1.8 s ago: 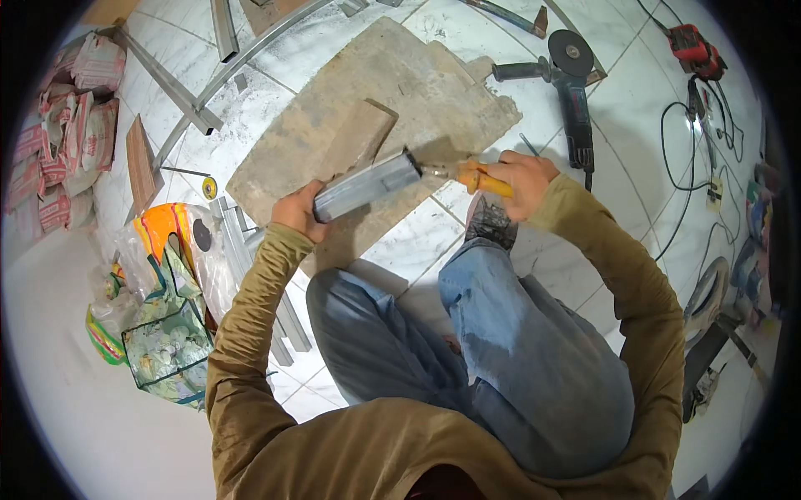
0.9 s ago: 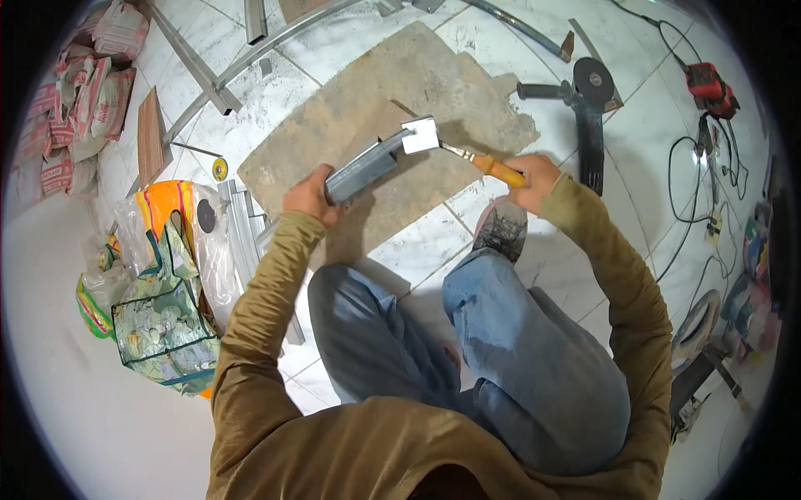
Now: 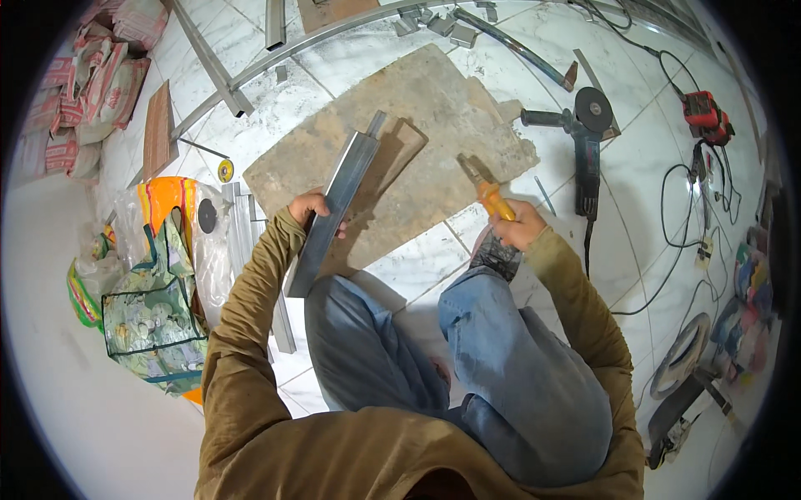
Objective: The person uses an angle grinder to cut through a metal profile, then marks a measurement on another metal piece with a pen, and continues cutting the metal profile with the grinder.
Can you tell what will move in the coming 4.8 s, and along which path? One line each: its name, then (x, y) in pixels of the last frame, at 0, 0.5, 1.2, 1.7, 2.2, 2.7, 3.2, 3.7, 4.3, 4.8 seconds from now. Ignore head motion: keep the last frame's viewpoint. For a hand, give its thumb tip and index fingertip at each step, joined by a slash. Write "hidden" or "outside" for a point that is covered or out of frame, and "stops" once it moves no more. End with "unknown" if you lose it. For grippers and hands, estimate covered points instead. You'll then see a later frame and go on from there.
notched silver metal profile: (330, 209) (339, 201) (352, 171) (350, 171) (333, 159) (328, 154) (328, 154) (340, 148) (347, 160) (339, 166)
orange-handled pliers: (488, 194) (466, 173) (536, 267) stops
angle grinder with side handle: (588, 150) (588, 150) (584, 144) (602, 142) (478, 162) (467, 157) (453, 195) (460, 149) (374, 138) (365, 148)
left hand: (328, 211)/(346, 199) (351, 190)/(351, 195) (365, 193)/(340, 166) (355, 192)/(355, 175) (361, 163)/(341, 147) (428, 179)/(400, 154) (449, 205)/(435, 172) (350, 168)/(348, 137) (355, 158)/(357, 141) (371, 167)/(358, 142)
right hand: (492, 214)/(490, 217) (471, 194)/(483, 185) (563, 179)/(599, 169) (601, 172)/(588, 163) (497, 205)/(491, 192) (485, 204)/(481, 189) (473, 243)/(467, 227) (471, 198)/(475, 180) (399, 179)/(422, 152) (399, 179)/(416, 159)

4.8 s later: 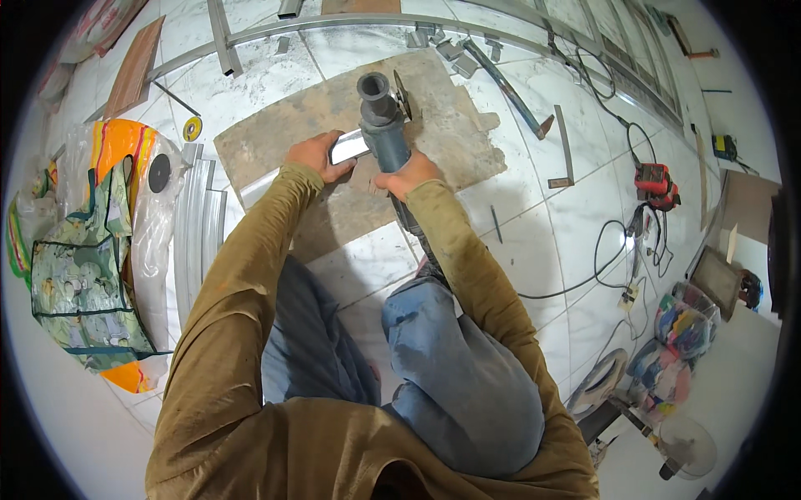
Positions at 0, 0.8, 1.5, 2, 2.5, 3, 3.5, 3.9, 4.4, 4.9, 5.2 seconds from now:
notched silver metal profile: (330, 154) (323, 154) (320, 154) (321, 152) (318, 151) (325, 151) (319, 155) (324, 143) (320, 139) stops
angle grinder with side handle: (389, 145) (395, 144) (401, 140) (401, 142) (417, 148) (454, 159) (452, 161) (450, 170) (446, 176) (438, 172) (428, 169)
left hand: (352, 163)/(344, 136) (352, 164)/(346, 138) (351, 163)/(344, 145) (352, 162)/(346, 144) (351, 164)/(343, 135) (331, 167)/(336, 134) (331, 164)/(340, 139) (342, 155)/(345, 132) (341, 150)/(337, 126) stops
right hand: (383, 182)/(399, 166) (387, 182)/(405, 165) (391, 179)/(409, 168) (400, 180)/(411, 174) (406, 187)/(413, 180) (454, 183)/(438, 173) (457, 179)/(431, 168) (456, 197)/(432, 182) (453, 199)/(428, 185) (446, 189)/(419, 178) (432, 191)/(413, 182)

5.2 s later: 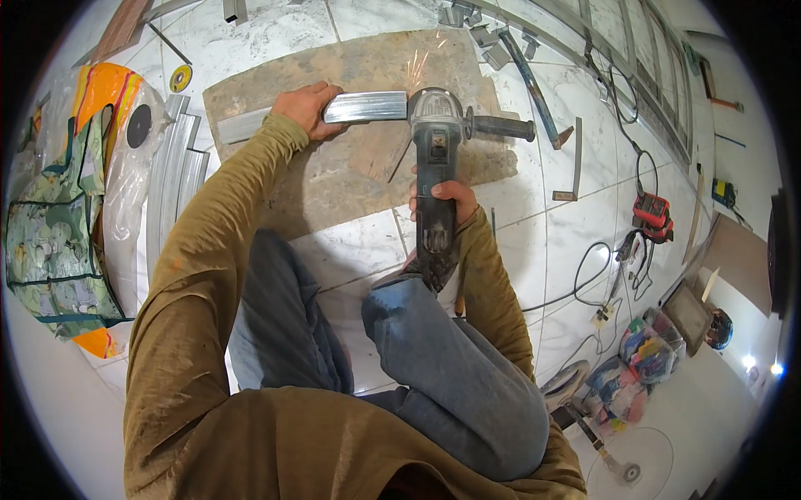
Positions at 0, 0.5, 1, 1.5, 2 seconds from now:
notched silver metal profile: (322, 110) (323, 107) (324, 107) (325, 108) (312, 129)
angle grinder with side handle: (437, 162) (459, 164) (439, 165) (478, 174) (544, 192)
right hand: (438, 189)/(417, 172) (461, 193)/(437, 172) (442, 197)/(422, 178) (475, 208)/(459, 187) (529, 218)/(554, 206)

